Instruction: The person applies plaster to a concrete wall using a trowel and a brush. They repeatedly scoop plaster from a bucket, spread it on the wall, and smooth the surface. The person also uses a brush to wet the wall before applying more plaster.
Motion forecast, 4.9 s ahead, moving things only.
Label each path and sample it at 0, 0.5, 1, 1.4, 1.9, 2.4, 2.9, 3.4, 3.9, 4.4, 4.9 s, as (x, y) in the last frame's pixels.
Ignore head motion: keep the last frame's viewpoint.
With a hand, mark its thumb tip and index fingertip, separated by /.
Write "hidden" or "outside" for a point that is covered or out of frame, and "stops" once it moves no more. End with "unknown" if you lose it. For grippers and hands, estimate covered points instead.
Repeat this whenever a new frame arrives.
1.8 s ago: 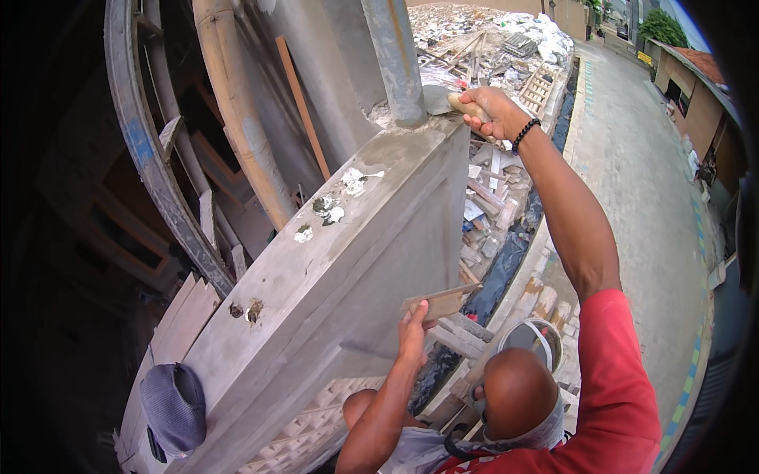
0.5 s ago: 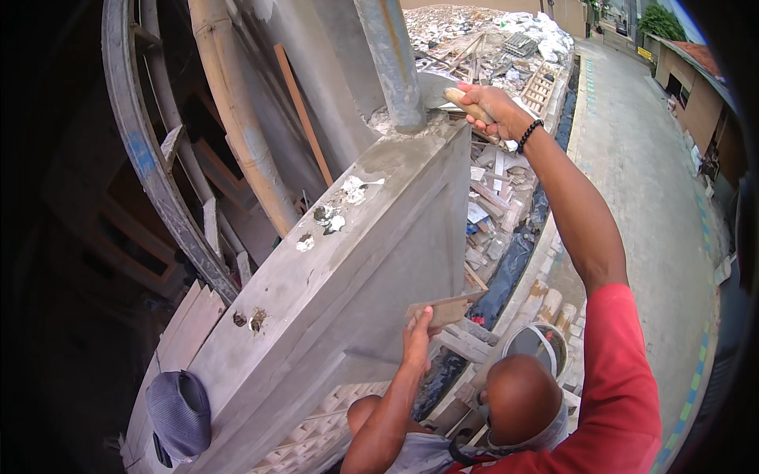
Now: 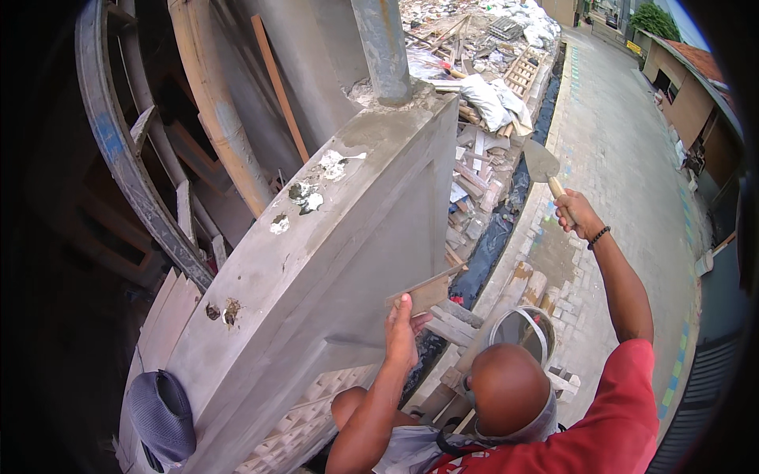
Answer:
metal trowel with wooden handle: (550, 178) (507, 264) (475, 296) (438, 327) stops
wooden plastering float: (427, 293) (494, 245) (487, 265) (453, 298) (451, 303) (449, 298) (457, 293) (453, 295) (449, 295) (456, 294) (455, 295)
wide paintbrush: hidden hidden (535, 325) (525, 346) (544, 325) (558, 179) (409, 113) (459, 46) (445, 60) (458, 59) (427, 54)
left hand: (403, 295)/(414, 295) (460, 258)/(496, 258) (462, 266)/(477, 272) (434, 297)/(441, 306) (430, 303)/(441, 312) (428, 300)/(439, 305) (432, 295)/(440, 299) (430, 297)/(439, 299) (426, 296)/(435, 299) (434, 293)/(443, 296) (434, 293)/(443, 298)
right hand: (557, 202)/(556, 199) (511, 277)/(512, 265) (552, 295)/(554, 307) (520, 335)/(530, 346) (555, 319)/(557, 316) (604, 184)/(602, 173) (419, 49)/(415, 50) (476, 24)/(476, 22) (478, 40)/(480, 42) (477, 46)/(481, 42) (454, 44)/(458, 39)

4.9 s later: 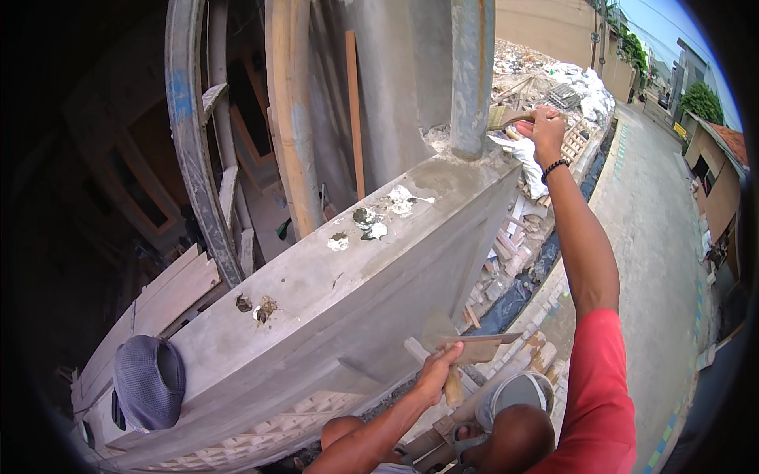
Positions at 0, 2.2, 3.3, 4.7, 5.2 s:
wooden plastering float: (478, 348) (481, 349) (477, 357) (493, 351) (489, 350)
wide paintbrush: (508, 116) (541, 122) (526, 99) (563, 119) (538, 126)
left hand: (460, 342)/(464, 349) (461, 343)/(465, 347) (461, 351)/(463, 353) (478, 345)/(481, 347) (473, 344)/(476, 345)
right hand: (533, 113)/(537, 109) (553, 111)/(554, 104) (534, 107)/(536, 102) (571, 120)/(574, 112) (570, 117)/(571, 108)

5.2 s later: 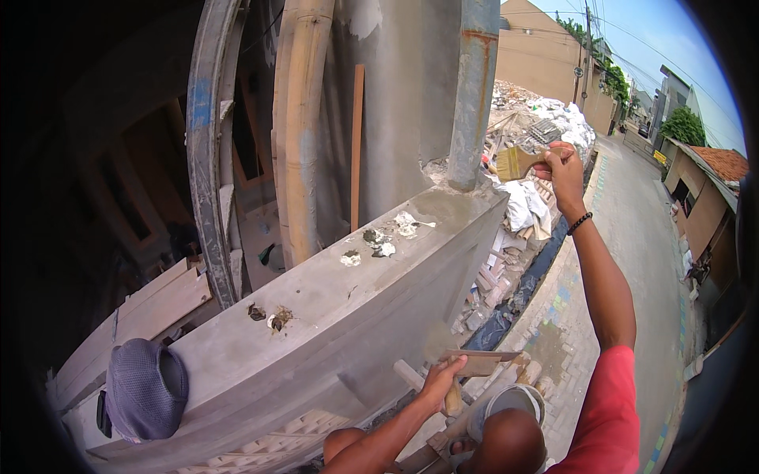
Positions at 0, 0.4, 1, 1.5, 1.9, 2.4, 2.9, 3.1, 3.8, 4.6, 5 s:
wide paintbrush: (522, 161) (501, 184) (519, 151) (437, 161) (454, 180) (466, 174) (423, 168) (435, 165) (499, 185) (529, 156) (540, 155)
right hand: (549, 152)/(550, 144) (525, 160)/(525, 152) (534, 144)/(534, 137) (455, 129)/(456, 124) (469, 147)/(467, 145) (476, 153)/(474, 147) (422, 148)/(417, 145) (426, 141)/(422, 137) (523, 147)/(523, 145) (533, 145)/(535, 140) (548, 152)/(548, 146)

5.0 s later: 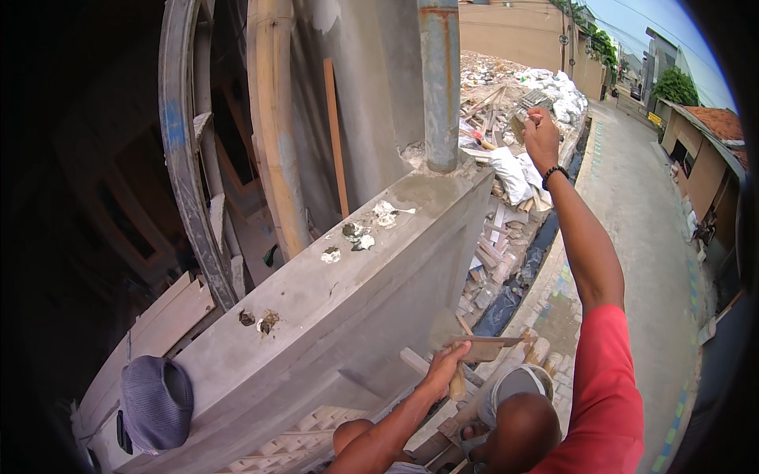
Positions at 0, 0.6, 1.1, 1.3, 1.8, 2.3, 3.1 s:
metal trowel with wooden handle: (455, 374) (451, 371) (459, 367) (461, 365) (483, 356) (509, 337) (507, 347)
wooden plastering float: hidden (471, 347) (474, 339) (474, 336) (506, 337) (526, 344) (480, 314)
wide paintbrush: (521, 126) (556, 364) (531, 390) (528, 392) hidden hidden hidden
left hand: (467, 344)/(470, 347) (453, 342)/(461, 351) (450, 337)/(465, 348) (451, 336)/(468, 346) (487, 346)/(494, 343) (509, 359)/(511, 353) (476, 338)/(471, 321)
right hand: (529, 122)/(529, 116) (573, 342)/(572, 338) (546, 376)/(544, 372) (553, 367)/(554, 361) (510, 373)/(502, 370) (512, 368)/(508, 366) (528, 400)/(530, 374)

